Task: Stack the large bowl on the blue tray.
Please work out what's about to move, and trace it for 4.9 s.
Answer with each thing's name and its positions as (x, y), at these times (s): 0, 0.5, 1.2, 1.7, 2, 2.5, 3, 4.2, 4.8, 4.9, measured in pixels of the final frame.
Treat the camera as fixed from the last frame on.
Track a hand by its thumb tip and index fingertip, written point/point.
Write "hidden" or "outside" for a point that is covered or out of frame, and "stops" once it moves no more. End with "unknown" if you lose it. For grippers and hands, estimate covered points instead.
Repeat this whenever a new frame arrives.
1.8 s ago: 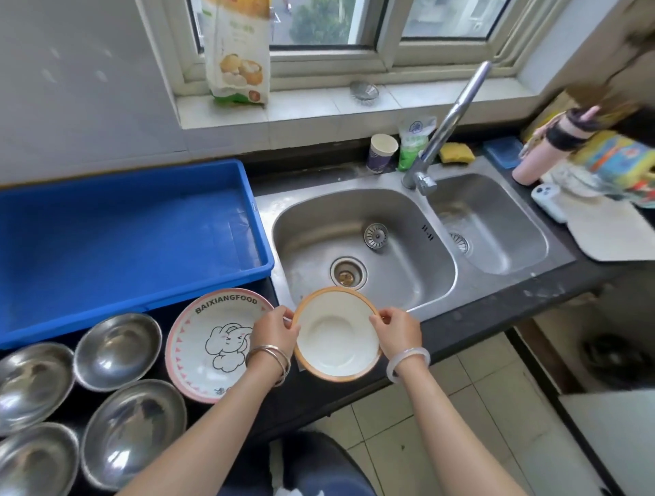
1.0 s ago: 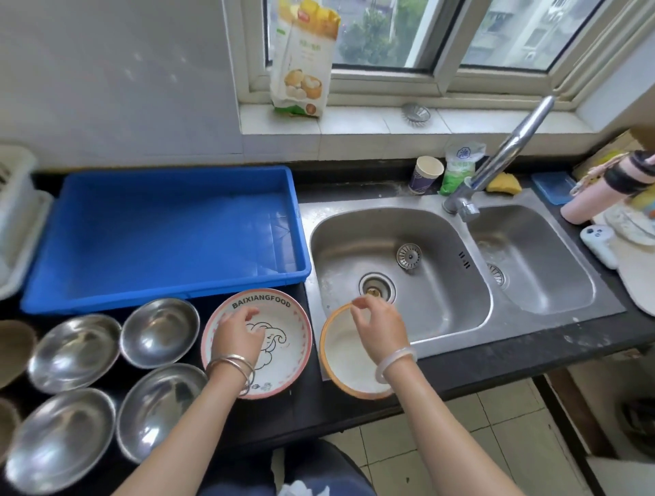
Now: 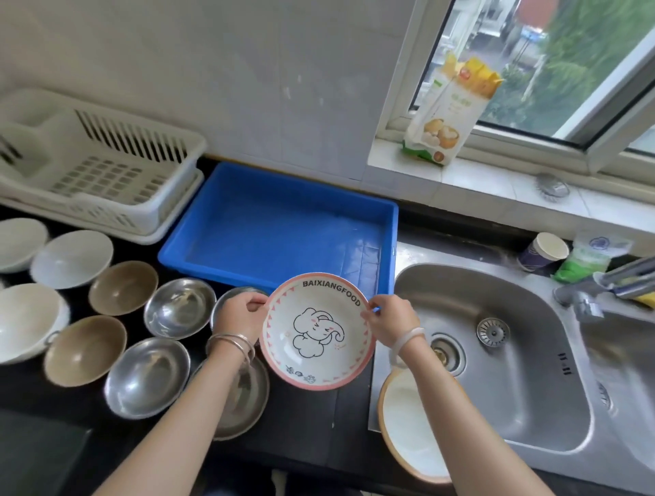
orange-rimmed large bowl: (422, 425) (422, 425) (422, 425) (422, 425) (422, 425) (422, 425) (422, 425) (397, 352) (263, 207) (253, 198)
pink-rimmed elephant bowl: (318, 331) (260, 229) (244, 223) (242, 216) (240, 207) (243, 202) (241, 228) stops
left hand: (272, 302)/(273, 303) (217, 237)/(224, 230) (208, 229)/(220, 223) (214, 233)/(219, 230) (218, 226)/(221, 222) (220, 225)/(223, 220) (274, 261)/(278, 252) (356, 329)/(353, 329) (227, 210)/(229, 201) (217, 201)/(219, 192)
right hand: (365, 310)/(365, 318) (312, 236)/(308, 241) (284, 231)/(284, 235) (272, 231)/(273, 231) (269, 223)/(272, 223) (271, 217)/(273, 218) (311, 244)/(303, 247) (441, 344)/(438, 344) (307, 210)/(303, 209) (295, 201)/(290, 202)

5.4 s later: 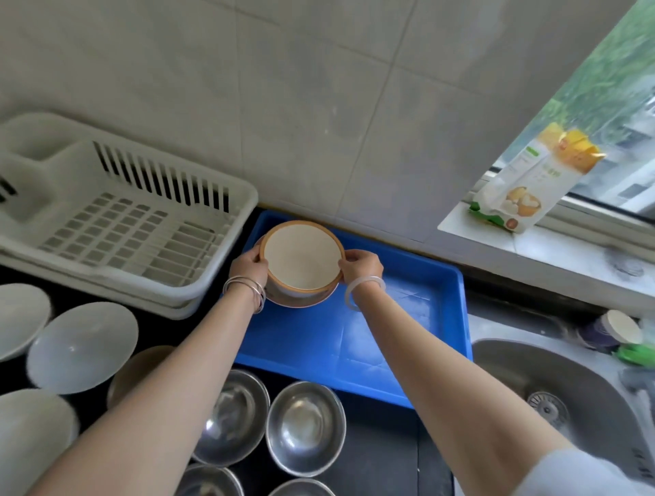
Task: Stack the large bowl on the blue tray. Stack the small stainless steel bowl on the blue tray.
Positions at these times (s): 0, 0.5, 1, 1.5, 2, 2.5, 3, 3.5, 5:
small stainless steel bowl: (306, 428) (306, 428) (306, 428) (305, 423) (327, 432) (343, 464) (333, 466) (342, 444) (372, 286)
small stainless steel bowl: (302, 488) (302, 488) (302, 488) (302, 488) outside (306, 487) (313, 413) (335, 386) (341, 281)
left hand: (263, 261)/(267, 244) (257, 269)/(265, 249) (270, 348)/(270, 335) outside/(276, 474) (273, 490)/(282, 473) (289, 442)/(293, 431) (293, 461)/(291, 434) (303, 427)/(304, 412) (355, 298)/(356, 293)
right hand: (341, 264)/(334, 257) (335, 265)/(337, 259) (353, 318)/(342, 324) (335, 422)/(335, 411) (364, 438)/(356, 440) (380, 450)/(378, 454) (366, 453)/(374, 453) (379, 424)/(376, 444) (397, 293)/(389, 290)

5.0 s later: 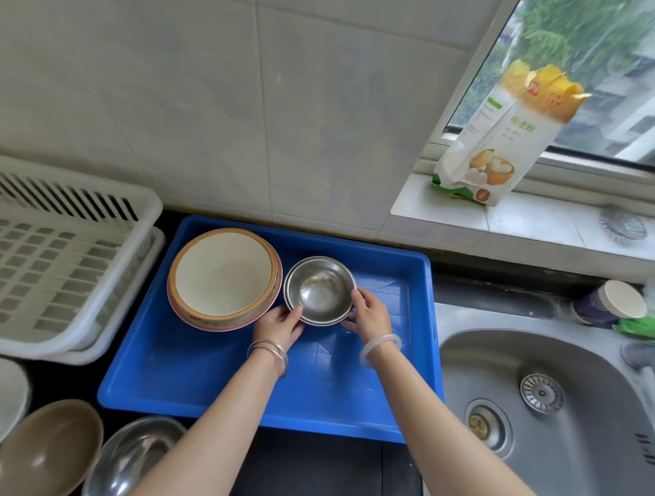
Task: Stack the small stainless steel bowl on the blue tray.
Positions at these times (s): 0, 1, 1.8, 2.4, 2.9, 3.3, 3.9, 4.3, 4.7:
small stainless steel bowl: (288, 286) (322, 311) stops
small stainless steel bowl: (135, 458) (135, 458) (145, 470) (176, 487) outside outside (254, 392) (330, 279) (324, 270)
left hand: (300, 308)/(303, 300) (288, 328)/(283, 315) outside outside outside outside (197, 408)/(199, 399) (297, 295)/(296, 279) (301, 285)/(298, 272)
right hand: (353, 293)/(347, 290) (362, 307)/(350, 306) (182, 473)/(190, 456) (232, 478)/(218, 478) (247, 495)/outside (239, 493)/(241, 482) (301, 374)/(291, 365) (366, 276)/(358, 273) (357, 267)/(349, 274)

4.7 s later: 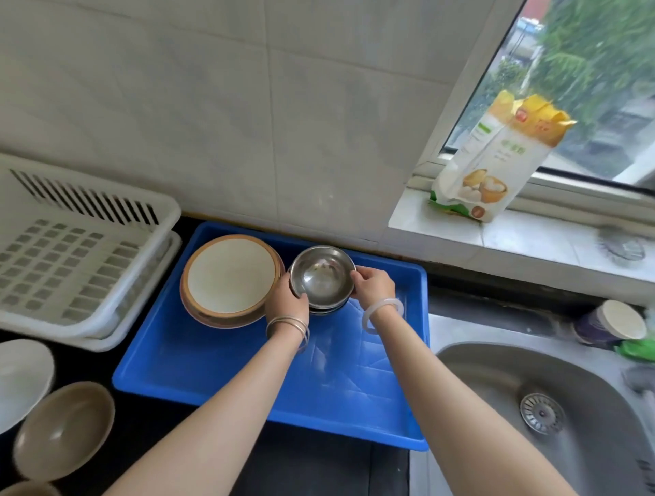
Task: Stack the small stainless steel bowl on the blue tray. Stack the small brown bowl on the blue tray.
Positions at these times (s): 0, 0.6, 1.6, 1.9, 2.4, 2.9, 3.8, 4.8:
small brown bowl: (63, 431) (63, 431) (63, 431) (63, 432) (27, 486) outside (263, 362) (382, 301)
small brown bowl: (31, 489) (31, 489) (31, 489) outside outside outside hidden hidden
left hand: (301, 289)/(299, 277) (304, 301)/(287, 274) outside outside outside outside (231, 370)/(229, 365) (361, 315)/(364, 307)
right hand: (355, 275)/(348, 281) (350, 281)/(346, 275) (141, 431)/(138, 426) (95, 430)/(116, 407) (91, 447)/(82, 448) (89, 488)/(87, 489) (305, 362)/(301, 348) (390, 324)/(396, 314)

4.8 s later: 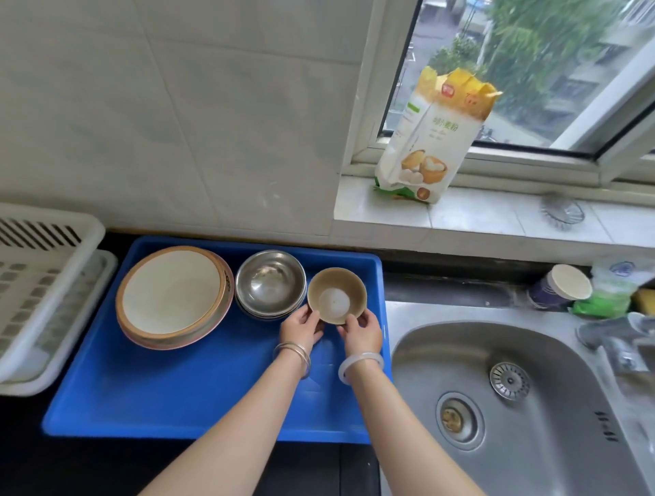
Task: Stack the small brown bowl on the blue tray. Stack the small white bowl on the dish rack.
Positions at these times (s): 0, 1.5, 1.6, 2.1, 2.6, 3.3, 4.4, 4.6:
left hand: (318, 313)/(322, 304) outside outside outside outside outside outside outside
right hand: (348, 318)/(355, 306) (19, 462)/(23, 454) outside/(7, 443) outside outside outside outside outside

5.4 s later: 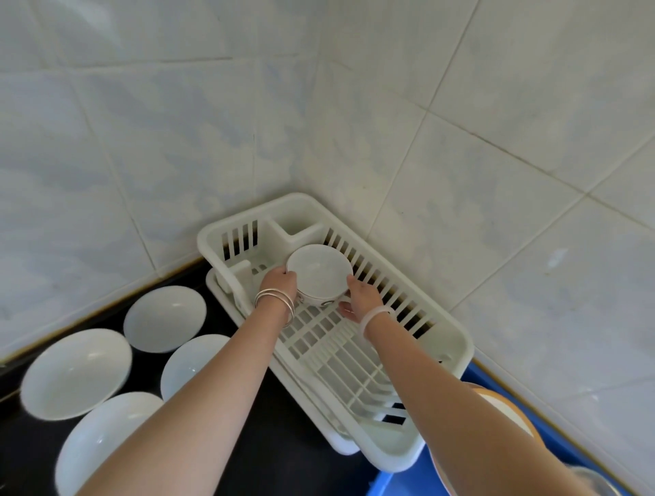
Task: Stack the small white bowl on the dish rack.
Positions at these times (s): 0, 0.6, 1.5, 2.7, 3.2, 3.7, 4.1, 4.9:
small white bowl: (190, 363) (190, 363) (204, 372) (128, 438) (226, 348) (369, 320) (382, 336) (385, 336)
small white bowl: (102, 440) (102, 440) (129, 440) (133, 487) (230, 399) (367, 355) (378, 368) (381, 368)
left hand: (288, 277)/(299, 273) (218, 343)/(222, 323) (82, 484)/(73, 445) (78, 470)/(83, 443) (179, 362)/(169, 350) (337, 324)/(348, 309) (349, 341)/(354, 328) (357, 334)/(367, 329)
right hand: (348, 276)/(343, 283) (299, 327)/(285, 329) (241, 386)/(227, 389) (163, 433)/(167, 405) (271, 348)/(266, 321) (395, 291)/(393, 322) (401, 297)/(398, 326) (409, 314)/(407, 320)

